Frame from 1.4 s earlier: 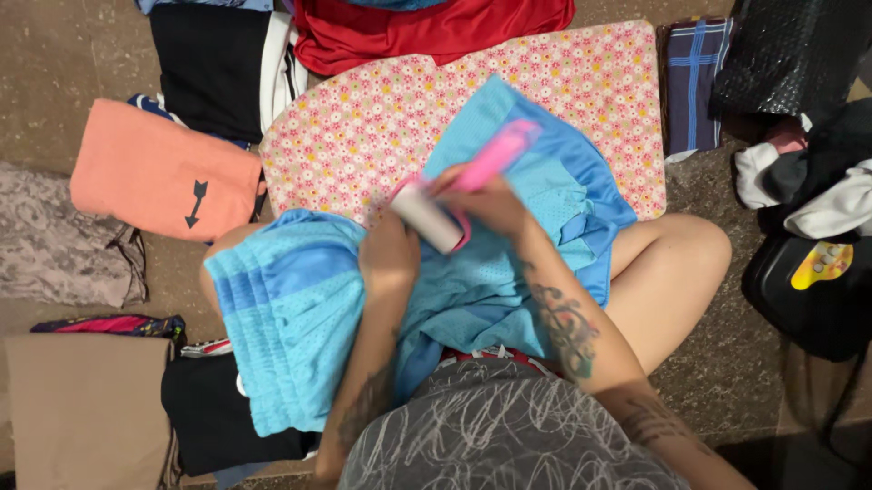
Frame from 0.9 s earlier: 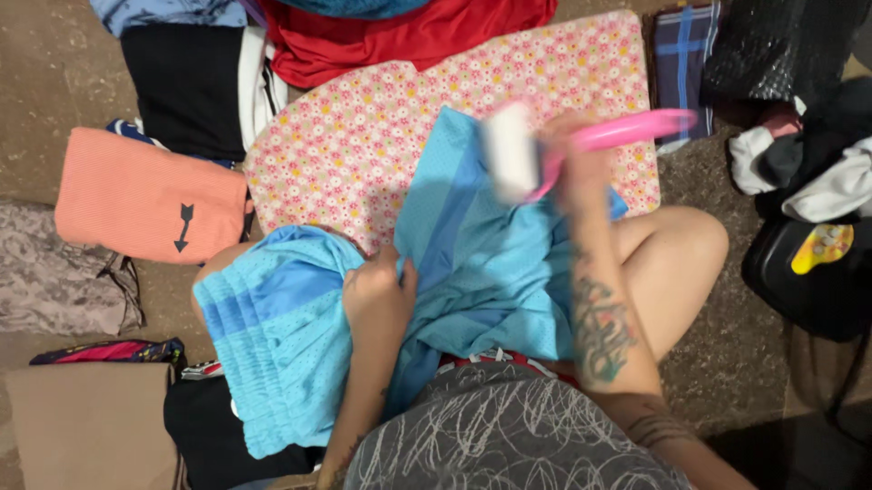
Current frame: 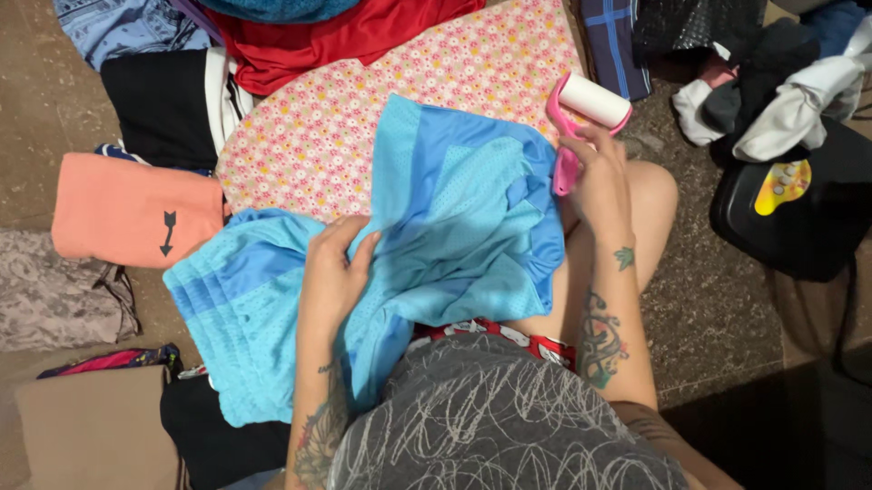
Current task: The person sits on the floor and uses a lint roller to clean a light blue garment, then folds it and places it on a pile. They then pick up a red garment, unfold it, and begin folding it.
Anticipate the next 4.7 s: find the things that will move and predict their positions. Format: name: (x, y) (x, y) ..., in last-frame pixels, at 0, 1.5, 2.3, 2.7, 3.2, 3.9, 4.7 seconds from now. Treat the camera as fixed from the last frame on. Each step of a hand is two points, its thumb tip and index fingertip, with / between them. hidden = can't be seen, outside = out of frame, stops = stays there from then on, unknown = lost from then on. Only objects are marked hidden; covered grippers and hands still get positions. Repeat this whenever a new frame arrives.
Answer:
light blue mesh shorts: (395, 259) (384, 239) (425, 242) (478, 320) (400, 132) (397, 138) (382, 143)
left hand: (382, 234)/(374, 218) (228, 353)/(192, 329) (332, 338)/(287, 286) (258, 434)/(197, 354) (272, 190)/(219, 154) (305, 184)/(245, 143) (246, 235)/(207, 195)
right hand: (566, 170)/(556, 139) (590, 220)/(616, 143) (586, 164)/(596, 152) (717, 107)/(802, 74) (478, 177)/(479, 153) (491, 162)/(518, 123) (527, 164)/(552, 119)

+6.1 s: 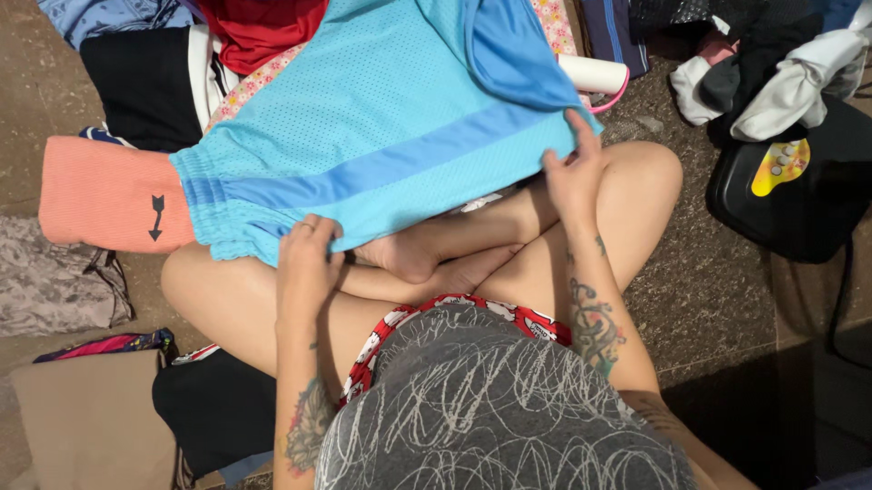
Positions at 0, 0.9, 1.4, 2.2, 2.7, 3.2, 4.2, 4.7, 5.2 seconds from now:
pink lint roller: (594, 83) (698, 96) (670, 104) stops
light blue mesh shorts: (388, 129) (387, 130) (373, 132) (413, 133) (438, 148) (437, 150) (434, 153) (434, 153) (436, 145)
left hand: (344, 251)/(338, 232) (505, 183)/(508, 164) (449, 198)/(454, 172) (465, 146)/(466, 127) (432, 20)/(413, 17) (435, 20)/(431, 7) (440, 121)/(431, 112) (447, 143)/(432, 99) (432, 149)/(409, 98)
right hand: (548, 150)/(568, 112) (626, 135)/(701, 111) (524, 145)/(554, 108) (556, 79)/(581, 44) (607, 19)/outside (582, 26)/(600, 16) (631, 86)/(575, 81) (599, 84)/(623, 17) (606, 101)/(596, 69)

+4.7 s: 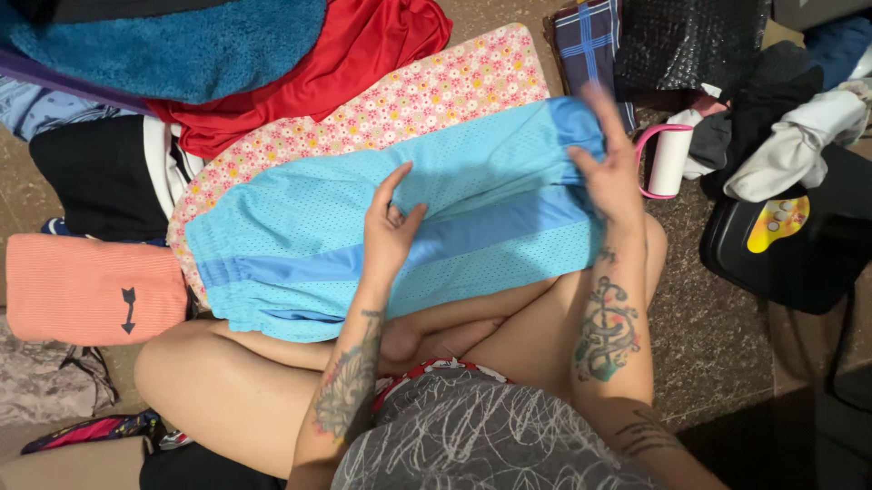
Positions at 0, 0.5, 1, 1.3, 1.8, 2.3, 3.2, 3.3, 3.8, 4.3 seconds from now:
light blue mesh shorts: (409, 225) (412, 216) (398, 220) (409, 208) (412, 210) (356, 242) (423, 224) (422, 225) (415, 234) (395, 236)
left hand: (424, 213)/(406, 173) (409, 221)/(382, 177) (242, 275)/(203, 278) (228, 286)/(222, 304) (230, 259)/(245, 259) (190, 333)/(188, 290) (463, 258)/(445, 213) (425, 249)/(391, 215) (361, 246)/(344, 238) (376, 263)/(354, 231)
right hand: (569, 156)/(587, 97) (578, 169)/(566, 140) (396, 219)/(397, 173) (375, 301)/(369, 274) (369, 314)/(354, 291) (293, 335)/(271, 283) (508, 196)/(511, 167) (504, 187)/(514, 161) (479, 202)/(492, 191) (474, 201)/(482, 187)

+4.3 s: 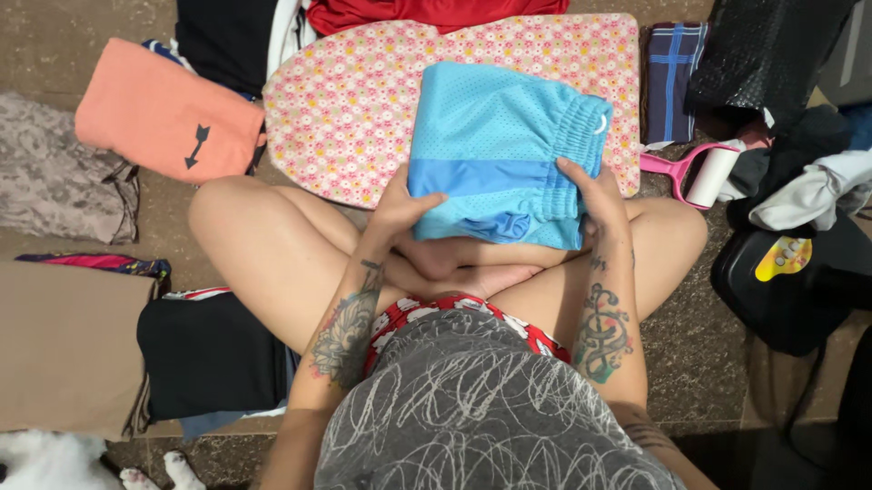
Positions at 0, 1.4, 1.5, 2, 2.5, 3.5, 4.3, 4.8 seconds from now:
light blue mesh shorts: (504, 157) outside outside outside outside outside (350, 20) (361, 101)
left hand: (443, 196)/(428, 162) (133, 184)/(131, 180) (78, 97)/(71, 95) (108, 40)/(98, 32) (169, 86)/(163, 83) (139, 67)/(111, 60) (330, 96)/(283, 88) (300, 162)/(301, 141)
right hand: (560, 163)/(564, 157) (342, 16)/outside (239, 2)/outside outside outside (215, 41)/(234, 46) outside (431, 94)/(447, 99)

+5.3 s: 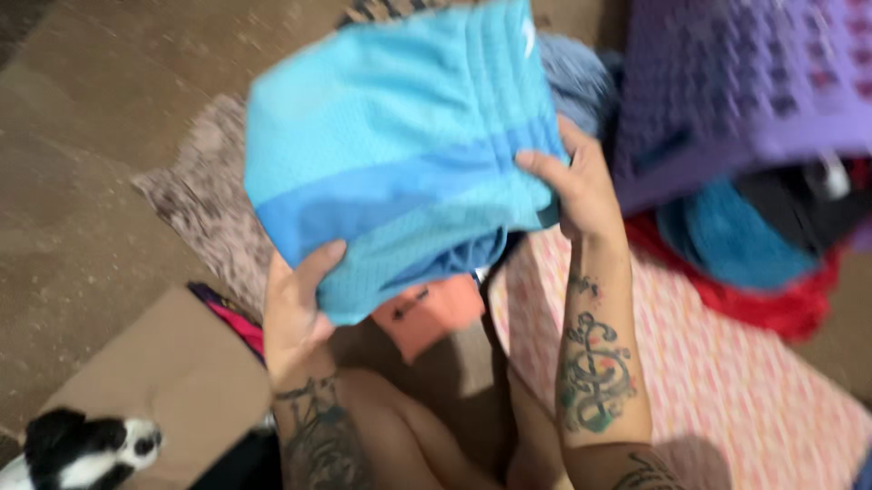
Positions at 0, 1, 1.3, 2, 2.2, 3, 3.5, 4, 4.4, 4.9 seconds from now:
light blue mesh shorts: (402, 157) (331, 23) stops
red satin garment: (749, 302) (749, 302) (749, 302) (749, 302) (749, 302) (749, 302) (752, 225) (687, 307) (675, 415) (781, 486)
left hand: (343, 247)/(331, 207) (526, 260)/(518, 230) (589, 379)/(595, 337) (562, 369)/(599, 330) (565, 347)/(597, 316) (568, 351)/(586, 321) (604, 300)/(593, 298) (616, 338)/(605, 318) (612, 468)/(618, 447) (587, 434)/(600, 413)
right hand: (521, 157)/(520, 113) (541, 247)/(549, 223) (604, 327)/(613, 300) (571, 342)/(584, 308) (581, 356)/(586, 321) (604, 338)/(602, 325) (670, 233)/(661, 249) (603, 415)/(590, 397) (636, 414)/(611, 392) outside

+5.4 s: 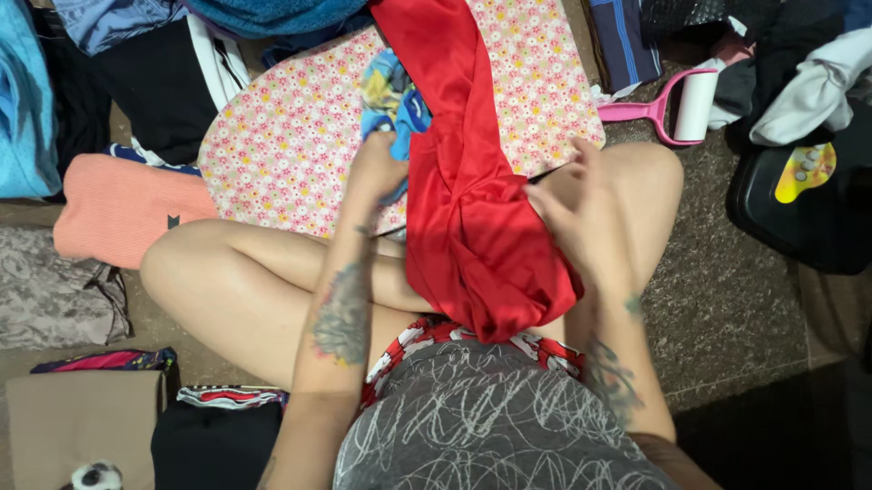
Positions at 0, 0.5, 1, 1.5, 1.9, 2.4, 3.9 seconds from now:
red satin garment: (477, 225) (435, 274) (473, 241) (470, 212) (476, 234) (469, 239) (454, 262)
small blue printed garment: (392, 109) (385, 83) (398, 71) stops
left hand: (424, 152)/(410, 139) (385, 91)/(375, 56) (394, 217)/(383, 205) (449, 237)/(437, 210) (467, 278)/(450, 272) (330, 216)/(346, 201) (426, 280)/(441, 231)
right hand: (529, 194)/(574, 142) (476, 310)/(462, 290) (561, 214)/(569, 161) (477, 217)/(470, 211) (517, 202)/(507, 202) (602, 183)/(571, 168) (513, 212)/(487, 193)

